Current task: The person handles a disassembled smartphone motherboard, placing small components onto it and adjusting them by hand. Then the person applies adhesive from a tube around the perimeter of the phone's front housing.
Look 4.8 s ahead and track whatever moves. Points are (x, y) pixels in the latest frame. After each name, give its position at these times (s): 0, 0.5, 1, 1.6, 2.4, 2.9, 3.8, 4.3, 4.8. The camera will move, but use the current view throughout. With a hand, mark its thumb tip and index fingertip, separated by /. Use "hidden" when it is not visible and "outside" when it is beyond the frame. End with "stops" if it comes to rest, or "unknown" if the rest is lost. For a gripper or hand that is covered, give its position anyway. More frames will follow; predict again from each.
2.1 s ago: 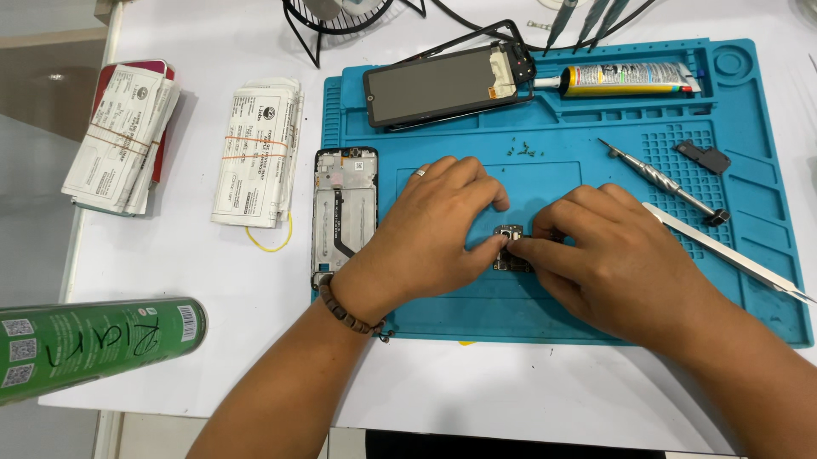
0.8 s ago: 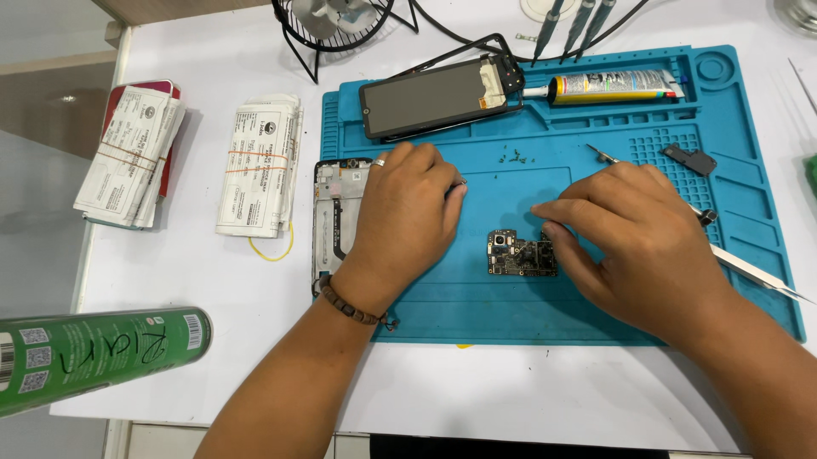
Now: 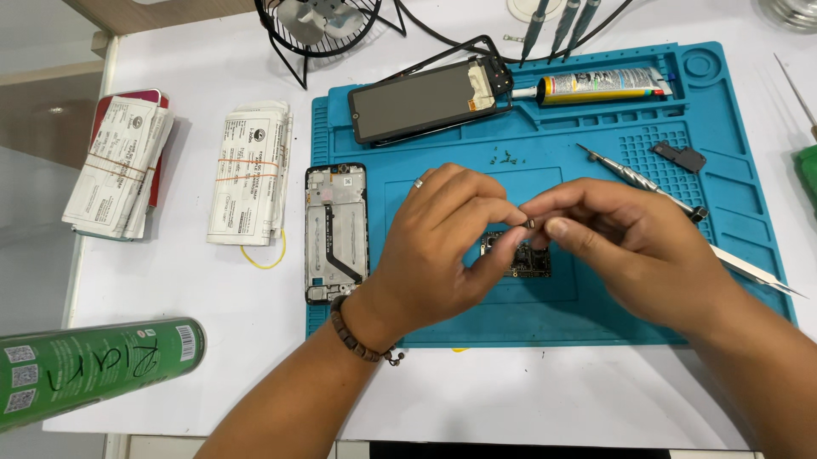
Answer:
tiny camera module: (529, 224) (534, 218) (517, 233) (516, 237) (516, 244) (519, 244) stops
left hand: (519, 227)/(516, 225) (532, 240)/(527, 220) (502, 283)/(489, 237) (500, 278)/(491, 240) (508, 262)/(499, 243) (510, 257)/(508, 241) (515, 255)/(505, 246) (516, 255)/(506, 245) (509, 254)/(506, 250)
right hand: (550, 226)/(523, 214) (544, 232)/(535, 218) (527, 240)/(518, 236) (527, 246)/(521, 236) (527, 247)/(525, 236) (529, 252)/(527, 243) (530, 254)/(523, 238) (530, 257)/(529, 249) (530, 261)/(532, 259)

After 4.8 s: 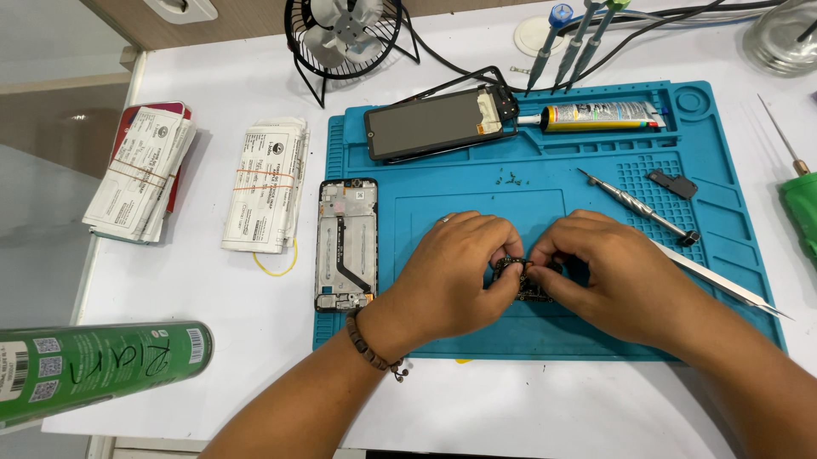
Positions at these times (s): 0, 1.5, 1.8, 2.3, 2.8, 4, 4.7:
smartphone motherboard: (526, 279) (523, 262) (523, 260) (520, 268) (516, 269) (459, 201) (421, 176)
phone front housing: (346, 245) (346, 245) (346, 245) (346, 245) (346, 245) (338, 262) (345, 250)
left hand: (515, 268)/(512, 264) (511, 261)/(507, 258) (509, 259)/(507, 255) (504, 256)/(502, 253) (428, 192)/(428, 192) (370, 214)/(325, 169) (371, 215)/(327, 170)
right hand: (533, 277)/(536, 275) (530, 264)/(535, 256) (528, 261)/(536, 255) (546, 265)/(543, 250) (536, 305)/(530, 253) (474, 229)/(480, 206) (437, 197)/(451, 187)

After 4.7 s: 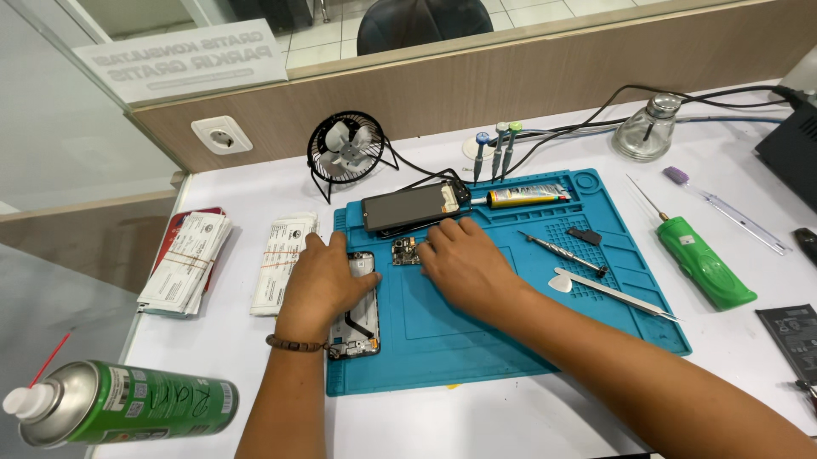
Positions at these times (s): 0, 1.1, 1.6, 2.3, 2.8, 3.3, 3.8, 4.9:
phone front housing: (356, 303) (441, 290) (473, 265) (508, 324) (494, 325) (481, 336) (491, 339) (491, 339)
yellow adhesive tube: (526, 195) (526, 195) (526, 195) (526, 195) (526, 195) (526, 195) (519, 196) (521, 263)
white tube cap: (479, 201) (479, 201) (479, 201) (479, 201) (479, 201) (479, 201) (479, 201) (438, 270)
left hand: (373, 278)/(339, 248) (429, 244)/(403, 242) (436, 262)/(433, 251) (484, 351)/(491, 272) (438, 320)/(430, 250) (317, 411)/(316, 387) (349, 402)/(341, 378) (445, 280)/(451, 260)
right hand: (421, 261)/(431, 253) (459, 293)/(453, 284) (501, 280)/(501, 281) (513, 375)/(525, 293) (505, 379)/(522, 301) (505, 371)/(495, 318) (537, 216)/(528, 185) (536, 267)/(505, 252)

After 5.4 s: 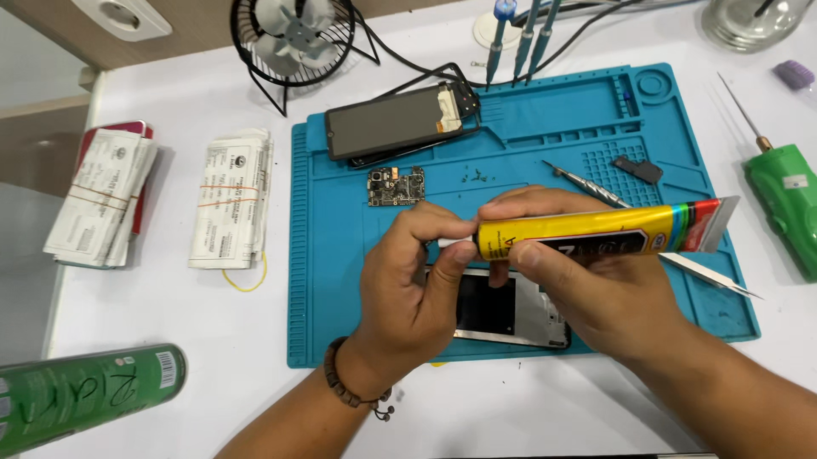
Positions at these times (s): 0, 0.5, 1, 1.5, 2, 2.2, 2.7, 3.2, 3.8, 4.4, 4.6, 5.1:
yellow adhesive tube: (594, 233) (590, 223) (587, 232) (651, 176) (611, 187) (594, 201) (591, 227) (594, 228) (595, 239) (592, 238) (598, 241) (608, 213)
white tube cap: (453, 242) (459, 245) (458, 248) (319, 183) (325, 203) (328, 213) stops
left hand: (464, 248)/(469, 229) (469, 253)/(474, 236) (447, 223)/(453, 289) (327, 182)/(320, 189) (430, 218)/(432, 192) (469, 247)/(469, 239) (458, 247)/(452, 253) (453, 249)/(443, 259) (451, 252)/(445, 259) (447, 251)/(438, 262) (432, 251)/(427, 264) (459, 255)/(461, 228)
right hand: (517, 249)/(489, 216) (518, 237)/(495, 200) (515, 245)/(490, 221) (596, 169)/(556, 163) (551, 191)/(516, 183) (533, 211)/(501, 202) (523, 240)/(497, 215) (527, 236)/(506, 217) (525, 251)/(502, 220) (519, 249)/(495, 222) (527, 247)/(510, 220) (550, 220)/(518, 206)

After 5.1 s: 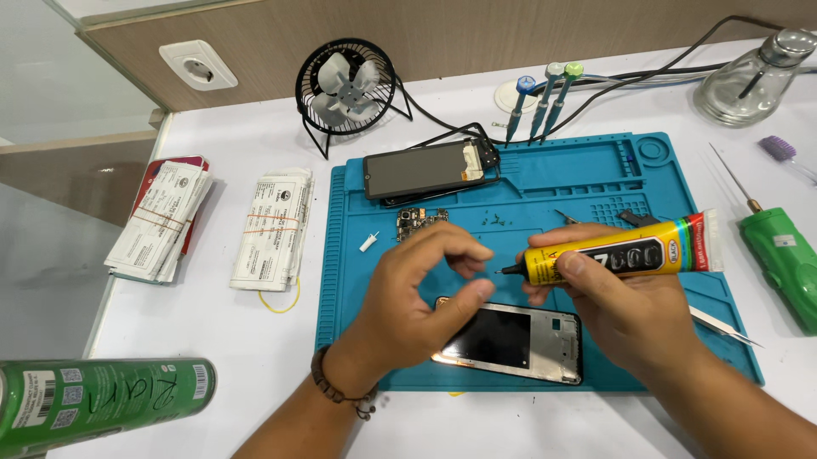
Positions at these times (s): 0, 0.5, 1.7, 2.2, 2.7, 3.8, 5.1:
phone front housing: (506, 340) (506, 340) (506, 340) (506, 340) (506, 340) (509, 341) (467, 345)
yellow adhesive tube: (617, 254) (613, 267) (608, 254) (670, 230) (649, 223) (627, 214) (660, 292)
left hand: (488, 283)/(491, 259) (484, 292)/(482, 300) (494, 288)/(491, 290) (460, 272)/(457, 282) (376, 194)/(386, 190) (452, 374)/(483, 285) (427, 270)/(503, 254)
right hand: (566, 259)/(538, 246) (550, 279)/(536, 260) (557, 263)/(536, 257) (610, 234)/(579, 229) (602, 225)/(569, 229) (627, 197)/(569, 208) (577, 298)/(576, 255)

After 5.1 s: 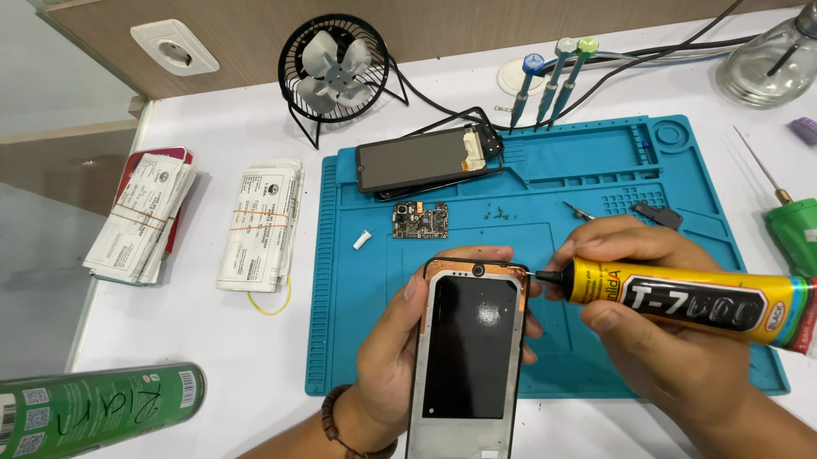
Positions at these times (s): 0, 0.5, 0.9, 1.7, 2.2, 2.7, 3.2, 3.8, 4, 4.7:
phone front housing: (467, 363) (470, 368) (472, 368) (470, 368) (469, 367) (468, 366) (468, 362) (472, 341) (483, 341) (475, 337)
yellow adhesive tube: (689, 303) (681, 322) (672, 324) (669, 321) (668, 320) (668, 316) (657, 303) (587, 271) (570, 270) (553, 273)
left hand: (423, 276)/(508, 255) (422, 282)/(509, 259) (424, 284)/(510, 260) (424, 281)/(507, 254) (424, 279)/(506, 252) (423, 277)/(502, 251) (422, 266)/(496, 241) (441, 246)/(482, 236) (467, 258)/(487, 240) (460, 254)/(471, 232)
right hand: (591, 307)/(591, 258) (565, 312)/(579, 264) (559, 318)/(571, 264) (558, 307)/(569, 265) (559, 302)/(567, 261) (558, 294)/(567, 256) (551, 280)/(557, 247) (508, 266)/(512, 234) (500, 271)/(501, 238) (495, 284)/(487, 247)

